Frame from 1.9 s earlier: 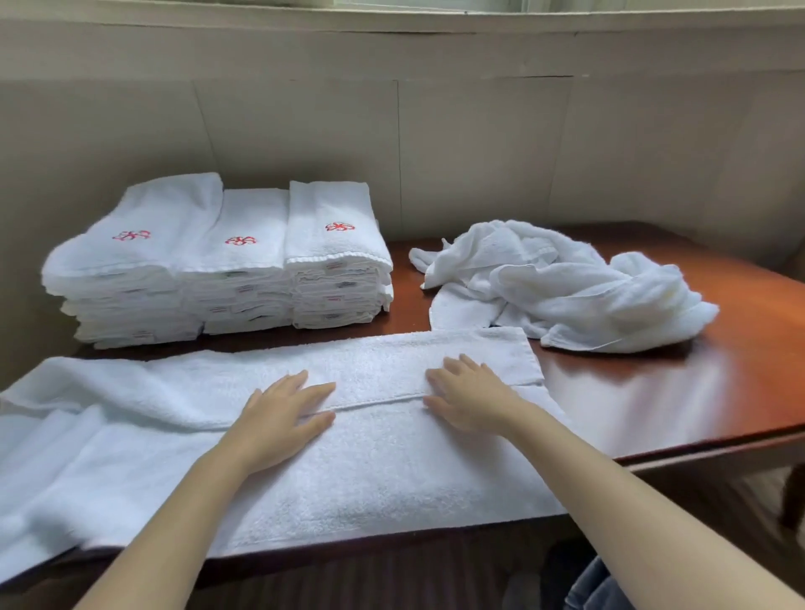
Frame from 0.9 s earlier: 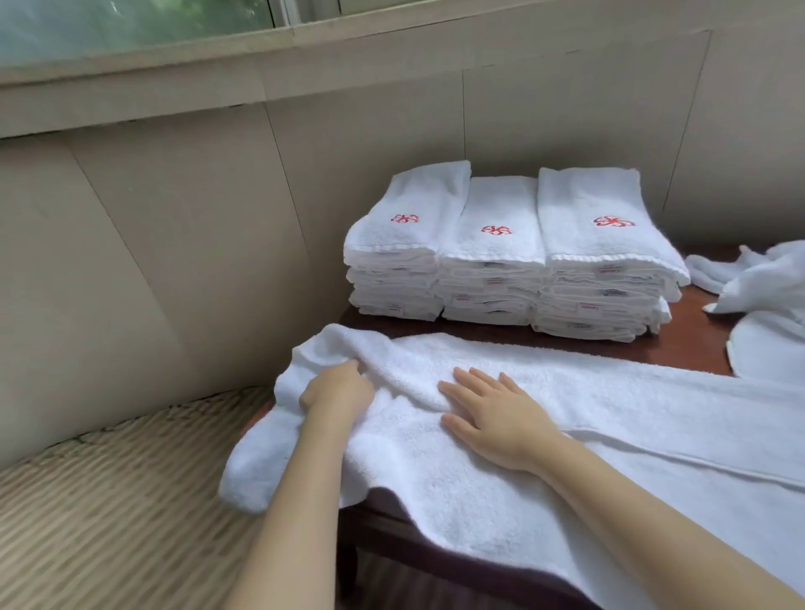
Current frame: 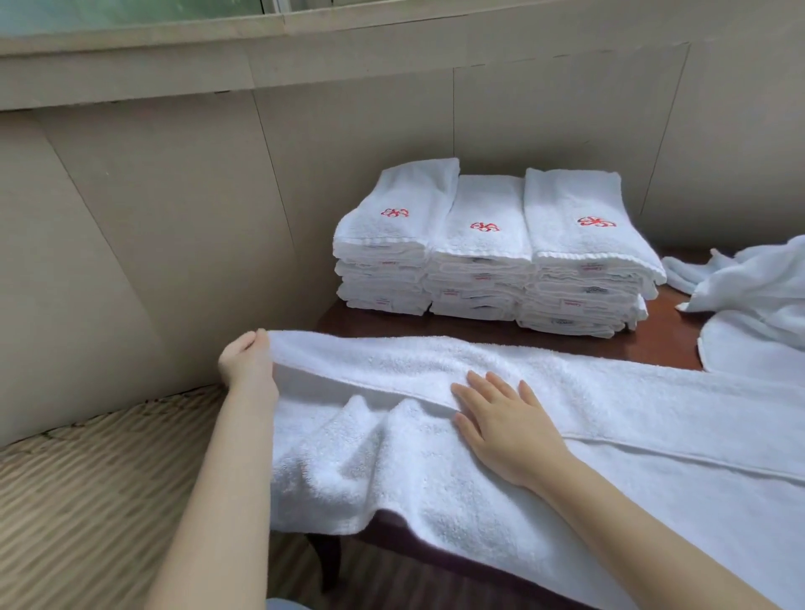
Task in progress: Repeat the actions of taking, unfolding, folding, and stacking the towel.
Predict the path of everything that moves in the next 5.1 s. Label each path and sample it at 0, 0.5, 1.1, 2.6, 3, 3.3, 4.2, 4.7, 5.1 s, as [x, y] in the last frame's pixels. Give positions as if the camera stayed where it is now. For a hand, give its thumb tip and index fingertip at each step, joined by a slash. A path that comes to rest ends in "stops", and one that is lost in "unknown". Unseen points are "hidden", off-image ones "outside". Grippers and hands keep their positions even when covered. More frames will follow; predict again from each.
white towel with purple flower: [528, 447] [519, 453] [533, 459] [561, 413] [543, 411] [523, 398] [546, 408] [580, 407] [595, 405]
left hand: [268, 332]/[268, 329] [254, 379]/[250, 363] [275, 385]/[277, 353] [309, 364]/[318, 361] [310, 366]/[318, 370] [305, 346]/[313, 349] [278, 365]/[281, 370] [304, 342]/[288, 339] [594, 392]/[578, 364]
right hand: [453, 409]/[449, 382] [500, 422]/[487, 421] [496, 467]/[479, 427] [760, 394]/[740, 384] [498, 386]/[508, 389] [501, 361]/[518, 358] [569, 363]/[576, 369] [590, 364]/[612, 369] [749, 398]/[731, 387]

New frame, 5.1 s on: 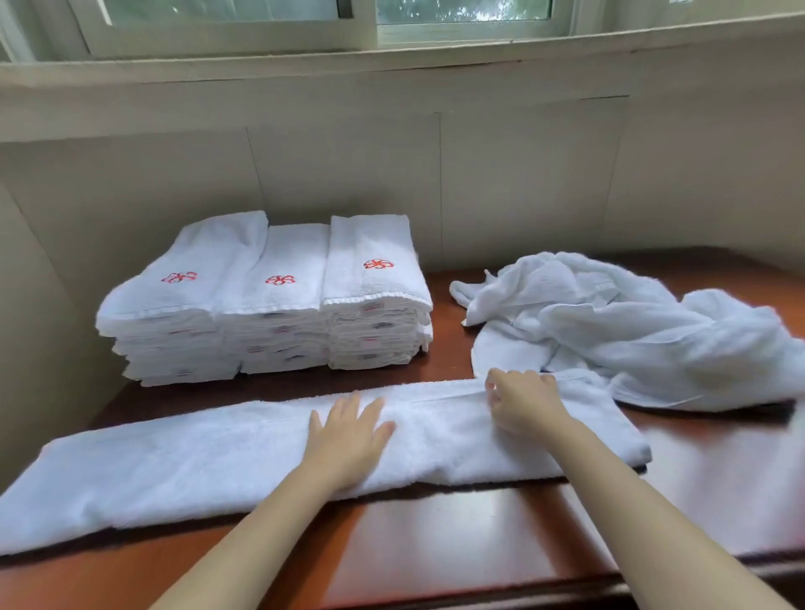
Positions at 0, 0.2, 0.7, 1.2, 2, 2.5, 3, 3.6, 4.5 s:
white towel with purple flower: [346, 447] [366, 444] [378, 458] [378, 458] [303, 465] [302, 466] [383, 429] [417, 436] [487, 428]
left hand: [389, 420]/[380, 394] [413, 415]/[403, 389] [386, 419]/[369, 401] [251, 446]/[232, 431] outside [99, 473]/[95, 472] [356, 438]/[354, 387] [296, 417]/[275, 399] [380, 411]/[343, 396]
right hand: [501, 392]/[493, 385] [556, 386]/[556, 379] [417, 441]/[407, 413] [448, 424]/[436, 401] [294, 481]/[277, 449] [286, 503]/[278, 451] [420, 327]/[368, 368] [435, 415]/[421, 396] [603, 393]/[617, 412]

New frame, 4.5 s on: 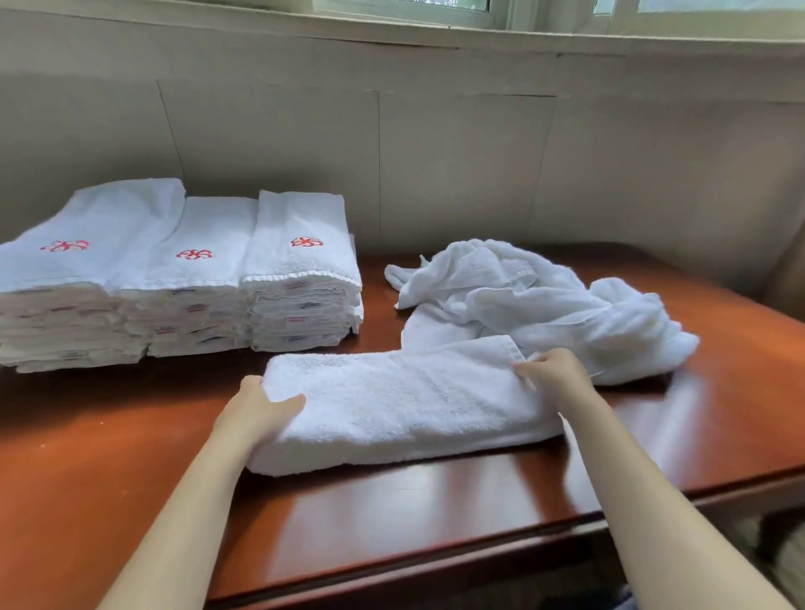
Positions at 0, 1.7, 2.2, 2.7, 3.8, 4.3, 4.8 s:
white towel with purple flower: [405, 405] [368, 301] [334, 440] [332, 436] [323, 435] [262, 384] [192, 296]
left hand: [301, 393]/[262, 379] [322, 358]/[323, 341] [246, 417]/[265, 363] [239, 458]/[252, 444] [278, 422]/[262, 368] [272, 238]/[268, 244] [142, 154]/[173, 171]
right hand: [516, 370]/[526, 387] [437, 258]/[420, 253] unknown

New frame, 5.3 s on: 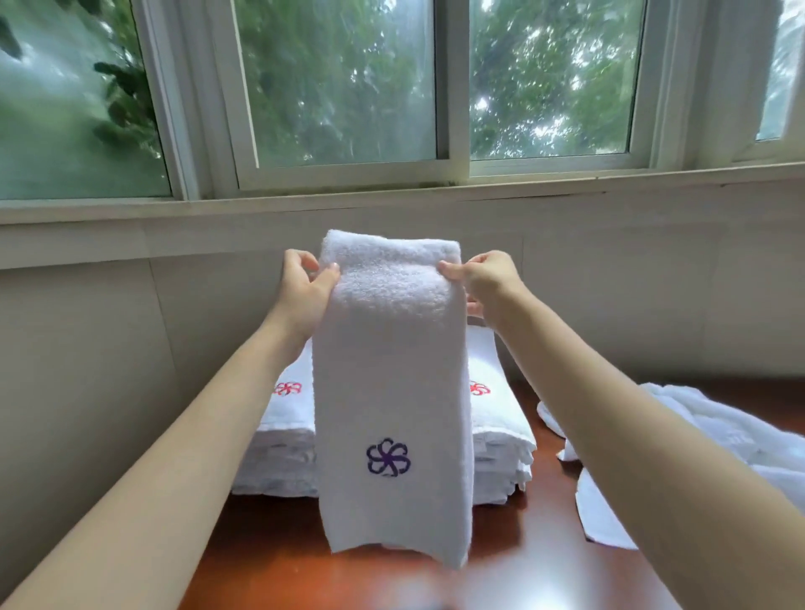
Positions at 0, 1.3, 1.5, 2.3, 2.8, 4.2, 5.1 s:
white towel with purple flower: [392, 392] [377, 377] [374, 368] stops
left hand: [332, 260]/[318, 267] [359, 362]/[349, 364] [353, 355]/[358, 377] [334, 411]/[327, 399] [419, 438]/[417, 413] [572, 496]/[575, 511] outside/[486, 552]
right hand: [434, 265]/[466, 271] [401, 376]/[412, 382] [396, 371]/[401, 383] [416, 418]/[425, 398] [575, 469]/[560, 460] outside [598, 593]/[589, 590]

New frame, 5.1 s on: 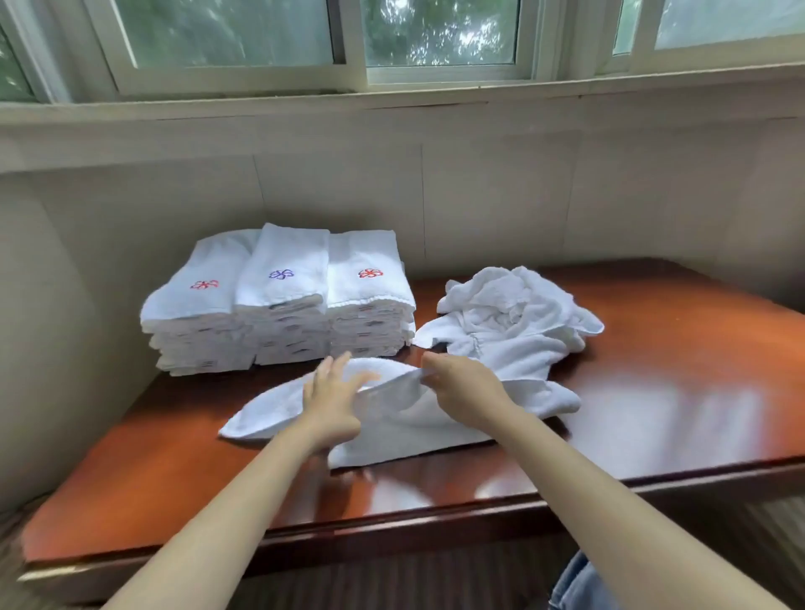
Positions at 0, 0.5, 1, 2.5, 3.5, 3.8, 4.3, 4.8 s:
white towel with red flower: [402, 413] [390, 411] [365, 330] [394, 407] [349, 254] [356, 252] [406, 453] [406, 453]
left hand: [348, 412]/[370, 374] [312, 371]/[330, 367] [237, 241]/[250, 230] [429, 356]/[427, 356] [110, 106]/[123, 102] [125, 135]/[160, 128] [276, 467]/[278, 463] [297, 427]/[290, 408]
right hand: [427, 371]/[423, 372] [443, 400]/[442, 393] [449, 233]/[451, 252] [450, 350]/[455, 371] [548, 120]/[543, 105] [553, 159]/[554, 159] [476, 437]/[477, 425] [466, 397]/[473, 379]

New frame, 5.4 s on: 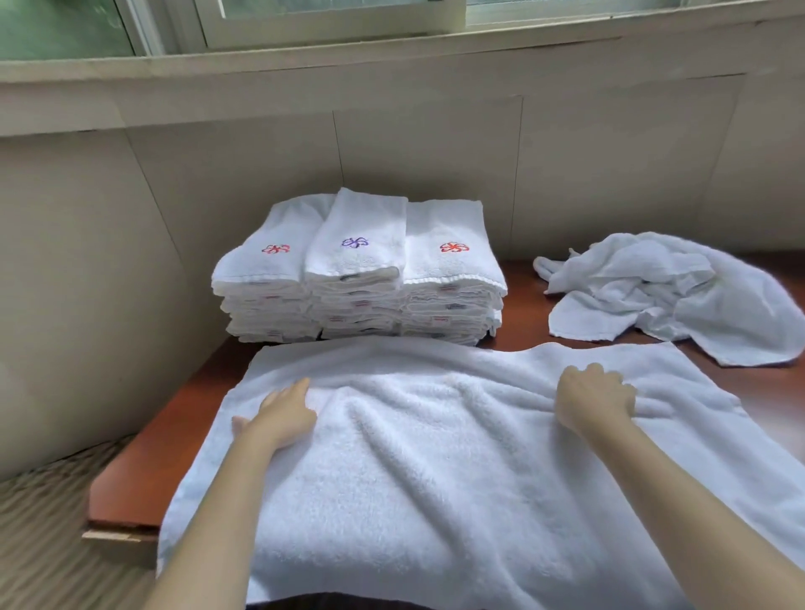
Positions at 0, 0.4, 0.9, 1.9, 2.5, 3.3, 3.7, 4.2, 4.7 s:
white towel with red flower: [459, 465] [460, 452] [453, 459] [457, 478] [488, 464] [484, 474] [494, 482] [477, 476] [454, 475]
left hand: [301, 410]/[306, 377] [373, 375]/[392, 360] [395, 364]/[397, 361] [366, 340]/[362, 349] [348, 393]/[344, 327] [324, 378]/[318, 372] [315, 396]/[290, 418] [265, 378]/[241, 418] [220, 385]/[232, 403]
right hand: [572, 394]/[570, 379] [522, 358]/[515, 349] [530, 370]/[512, 359] [572, 464]/[557, 432] [660, 367]/[669, 332] [652, 367]/[659, 353] [559, 394]/[548, 392] [361, 439]/[359, 431] [330, 469]/[365, 471]

